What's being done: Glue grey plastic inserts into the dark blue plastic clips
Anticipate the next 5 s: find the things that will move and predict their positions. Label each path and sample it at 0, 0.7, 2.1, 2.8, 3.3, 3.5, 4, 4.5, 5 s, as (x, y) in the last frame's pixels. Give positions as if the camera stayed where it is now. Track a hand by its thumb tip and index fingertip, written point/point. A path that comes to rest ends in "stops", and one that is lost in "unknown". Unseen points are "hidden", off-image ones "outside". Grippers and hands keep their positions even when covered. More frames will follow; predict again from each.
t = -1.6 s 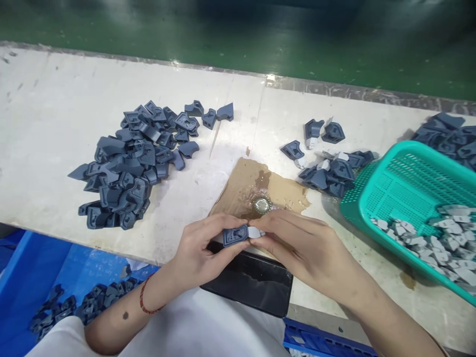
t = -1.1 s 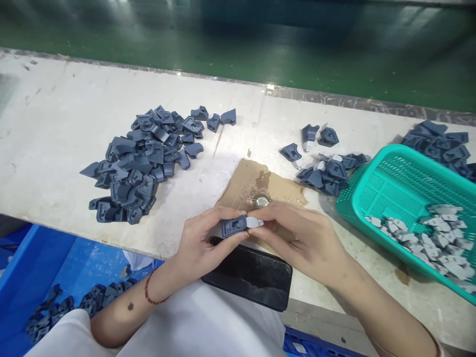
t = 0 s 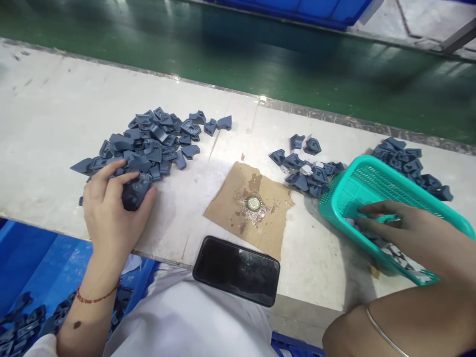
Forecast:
dark blue plastic clip: hidden (138, 198) (235, 219) (236, 222) (236, 225) (236, 225) (235, 224) (237, 223) (241, 229)
grey plastic insert: hidden (345, 206) (257, 201) (264, 203) (250, 216) (248, 217) (244, 216) (242, 213) (246, 220)
left hand: (156, 191)/(141, 175) (157, 196)/(153, 186) (240, 226)/(246, 211) (244, 228)/(245, 217) (246, 229)/(245, 221) (246, 229)/(245, 221) (245, 227)/(246, 225) (242, 224)/(239, 240) (249, 231)/(231, 247)

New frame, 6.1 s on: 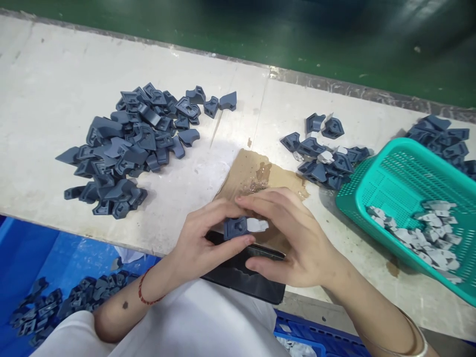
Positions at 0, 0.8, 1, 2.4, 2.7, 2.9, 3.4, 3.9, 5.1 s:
dark blue plastic clip: (236, 229) (246, 239) (257, 220) (353, 149) stops
grey plastic insert: (257, 225) (266, 244) (269, 235) (355, 166) stops
dark blue plastic clip: hidden hidden hidden hidden hidden (116, 165) (204, 197) (236, 204) (240, 216)
grey plastic insert: hidden hidden hidden (400, 198) (444, 172) outside (317, 186) (277, 193) (271, 193)
left hand: (253, 239)/(251, 224) (263, 249)/(263, 230) (262, 249)/(261, 211) (223, 215)/(238, 210) (149, 161)/(137, 139) (139, 158)/(129, 142) (213, 203)/(219, 183) (239, 209)/(254, 196) (252, 220)/(252, 217)
right hand: (243, 261)/(236, 205) (265, 264)/(230, 194) (257, 254)/(243, 187) (397, 203)/(398, 205) unknown

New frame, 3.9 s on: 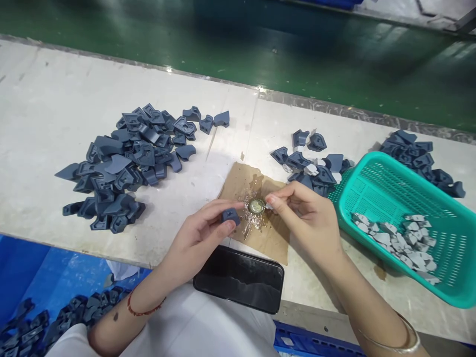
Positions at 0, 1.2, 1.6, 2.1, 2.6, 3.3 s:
dark blue plastic clip: (231, 216) (236, 227) (237, 227) (236, 227) stops
grey plastic insert: (269, 204) (263, 204) (253, 219) (249, 221) (247, 218) (241, 218)
left hand: (234, 221)/(248, 208) (247, 230)/(247, 227) (247, 231)/(246, 232) (247, 230)/(248, 230) (246, 227)/(246, 233) (243, 225)/(236, 240)
right hand: (267, 195)/(272, 207) (263, 195)/(272, 211) (250, 204)/(262, 226) (247, 210)/(258, 228) (243, 209)/(256, 226) (242, 215)/(250, 231)

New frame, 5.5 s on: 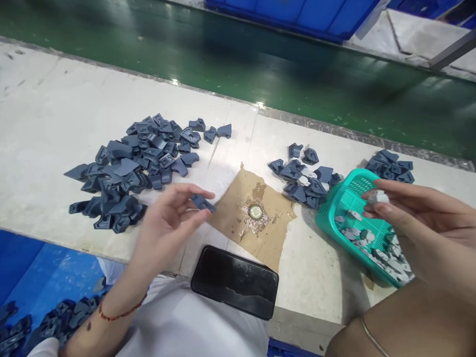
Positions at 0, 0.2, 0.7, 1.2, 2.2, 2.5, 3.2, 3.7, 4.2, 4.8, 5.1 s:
dark blue plastic clip: (202, 203) (220, 219) (233, 223) (234, 222) (232, 224) (235, 230) (235, 230) (235, 227) (247, 214) (265, 195) (266, 197)
grey plastic insert: (377, 197) (340, 202) (273, 206) (262, 209) (264, 211) (257, 218) (250, 224) (246, 224) (279, 179) (280, 185) (279, 184)
left hand: (212, 208)/(203, 195) (234, 224)/(225, 216) (238, 229)/(239, 219) (236, 226)/(241, 218) (240, 231)/(247, 220) (242, 236)/(244, 234) (244, 234)/(239, 241) (246, 232)/(243, 242) unknown
right hand: (366, 203)/(372, 186) (341, 201)/(331, 189) (272, 208)/(269, 198) (265, 213)/(260, 207) (264, 214)/(265, 209) (258, 220)/(262, 214) (253, 227)/(253, 223) (247, 226)/(246, 222) (262, 198)/(261, 165) (259, 194)/(267, 159) (265, 195)/(265, 175)

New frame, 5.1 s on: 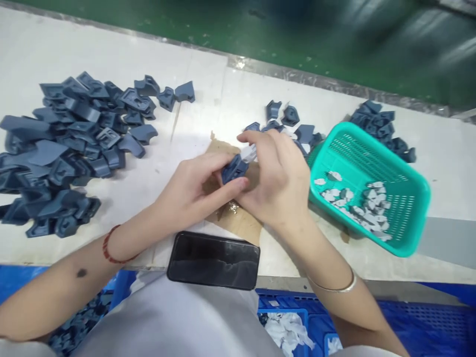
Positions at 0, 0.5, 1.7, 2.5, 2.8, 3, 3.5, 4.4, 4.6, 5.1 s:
dark blue plastic clip: (234, 170) (247, 162) hidden hidden hidden hidden hidden hidden hidden hidden
grey plastic insert: (248, 153) (263, 145) hidden hidden hidden hidden hidden hidden hidden hidden
dark blue plastic clip: (184, 92) (184, 92) (183, 91) (204, 127) (213, 142) (220, 135) (221, 139) (223, 144) (225, 143) (233, 152)
grey plastic insert: hidden hidden hidden (277, 152) (237, 163) (242, 168) (236, 172) (234, 181) (233, 181) (253, 150)
left hand: (245, 180)/(231, 189) (237, 171)/(243, 169) (190, 130)/(191, 99) (208, 112)/(222, 110) (223, 146)/(231, 134) (220, 146)/(228, 128) (225, 149)/(225, 126) (225, 148)/(227, 134) (225, 143)/(223, 136) (235, 148)/(237, 147)
right hand: (235, 168)/(234, 144) (235, 158)/(247, 142) (329, 175)/(334, 173) (276, 135)/(271, 153) (239, 151)/(239, 164) (236, 154)/(242, 169) (234, 179)/(231, 166) (235, 187)/(228, 187) (237, 186)/(232, 185) (256, 158)/(255, 142)

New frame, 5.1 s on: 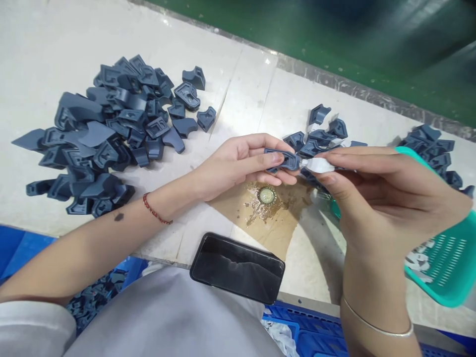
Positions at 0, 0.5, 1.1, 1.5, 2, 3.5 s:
dark blue plastic clip: (283, 161) (279, 167) (277, 162) (249, 130) (247, 122) (247, 122)
grey plastic insert: (319, 166) (306, 173) (349, 153) (352, 146) (289, 178) (309, 167)
dark blue plastic clip: (206, 118) (206, 118) (206, 118) (206, 118) hidden (278, 168)
left hand: (286, 157)/(292, 158) (292, 163)/(294, 163) (288, 161)/(287, 157) (248, 139)/(260, 119) (205, 127)/(214, 121) (293, 179)/(295, 175)
right hand: (315, 174)/(331, 159) (306, 180)/(314, 170) (342, 161)/(378, 142) (345, 152)/(371, 138) (295, 185)/(292, 179) (306, 178)/(319, 160)

